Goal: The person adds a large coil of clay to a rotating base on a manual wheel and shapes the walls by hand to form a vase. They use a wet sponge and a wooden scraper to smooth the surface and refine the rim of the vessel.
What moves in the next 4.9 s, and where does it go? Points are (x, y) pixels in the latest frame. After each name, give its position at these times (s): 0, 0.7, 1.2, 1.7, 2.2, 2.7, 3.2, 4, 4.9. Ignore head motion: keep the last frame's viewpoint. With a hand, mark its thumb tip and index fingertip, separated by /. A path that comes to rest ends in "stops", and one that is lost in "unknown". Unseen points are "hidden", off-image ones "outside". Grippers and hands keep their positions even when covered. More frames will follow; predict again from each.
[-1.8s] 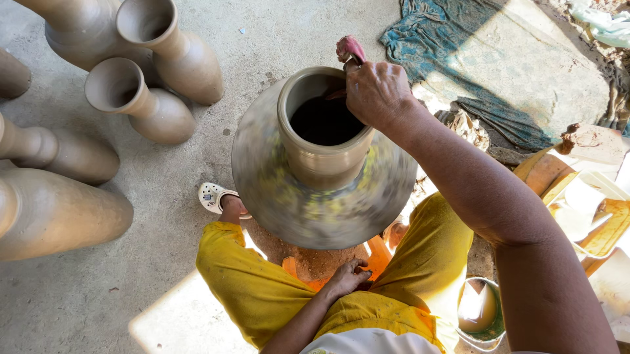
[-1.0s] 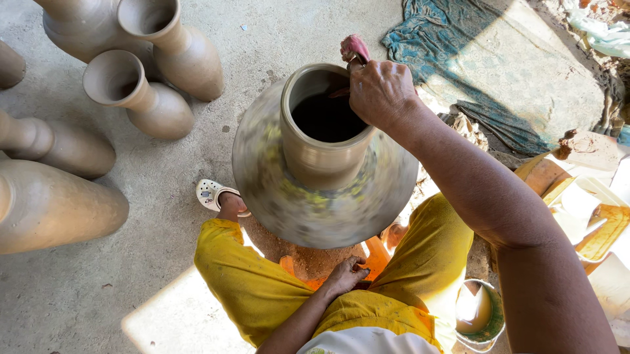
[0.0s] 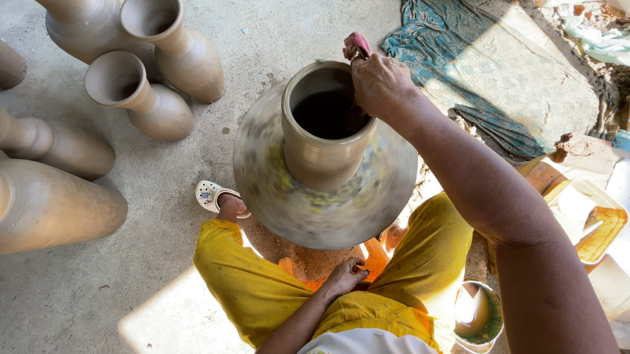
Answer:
wet pink cloth: (357, 46) (362, 48) (359, 49) (365, 51) (365, 48) (373, 40) outside (477, 289) (490, 271)
left hand: (367, 273)/(362, 262) (368, 273)/(363, 263) (369, 273)/(363, 262) (370, 272)/(363, 261) (370, 272)/(364, 262) (367, 272)/(362, 262) (345, 278)/(342, 268) (342, 289)/(338, 276) (291, 235)/(279, 235)
right hand: (363, 84)/(368, 77) (366, 91)/(371, 81) (367, 89)/(370, 80) (368, 94)/(373, 84) (369, 92)/(373, 82) (369, 84)/(381, 73) outside (452, 313)/(454, 312) (525, 276)/(529, 269)

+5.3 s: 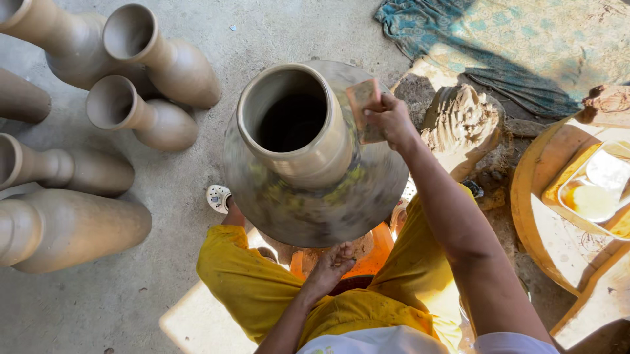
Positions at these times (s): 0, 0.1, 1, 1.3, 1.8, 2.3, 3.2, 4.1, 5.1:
flat wooden scraper: (365, 110) (359, 108) (350, 120) (353, 122) (351, 124) (349, 121) (346, 120) (342, 118) (347, 113)
left hand: (352, 263)/(351, 248) (352, 264)/(350, 249) (361, 274)/(359, 259) (267, 198)/(255, 191) (354, 266)/(352, 254) (322, 73)/(302, 106) (317, 77)/(315, 88) (325, 82)/(318, 96) (329, 83)/(324, 98)
right hand: (368, 113)/(367, 100) (359, 109)/(356, 99) (348, 122)/(343, 110) (351, 124)/(347, 111) (348, 123)/(343, 109) (347, 122)/(340, 105) (344, 119)/(337, 104) (343, 121)/(335, 105) (344, 113)/(338, 100)

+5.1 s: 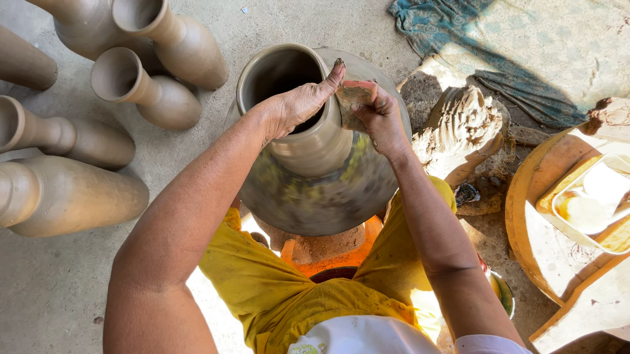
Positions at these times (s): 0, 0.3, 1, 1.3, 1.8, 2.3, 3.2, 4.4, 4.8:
left hand: (339, 69)/(333, 87) (339, 69)/(334, 86) (340, 70)/(333, 86) (343, 70)/(332, 87) (342, 70)/(337, 84) (341, 70)/(341, 87) (348, 73)/(326, 105) (309, 82)/(297, 70) (325, 42)/(331, 47)

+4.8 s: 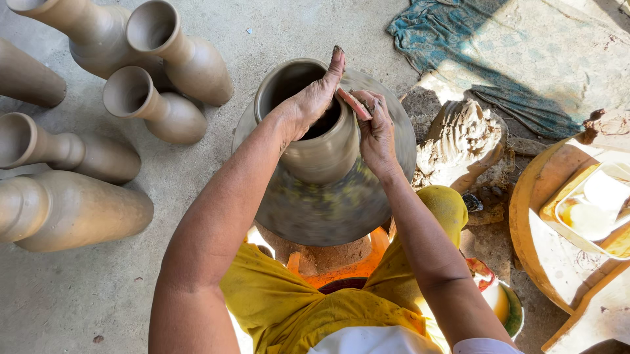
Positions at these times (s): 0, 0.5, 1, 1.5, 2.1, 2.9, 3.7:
flat wooden scraper: (354, 106) (353, 112) (355, 113) (356, 114) (354, 118) (364, 129) (364, 125)
left hand: (337, 56)/(338, 63) (344, 67)/(359, 114) (351, 74)/(349, 112) (353, 75)/(333, 110) (354, 75)/(332, 111) (219, 141)/(197, 147) (360, 258)/(357, 252)
right hand: (363, 107)/(352, 94) (356, 111)/(350, 97) (358, 115)/(353, 99) (357, 118)/(357, 100) (356, 121)/(353, 105) (363, 133)/(359, 115) (362, 130)/(359, 112)

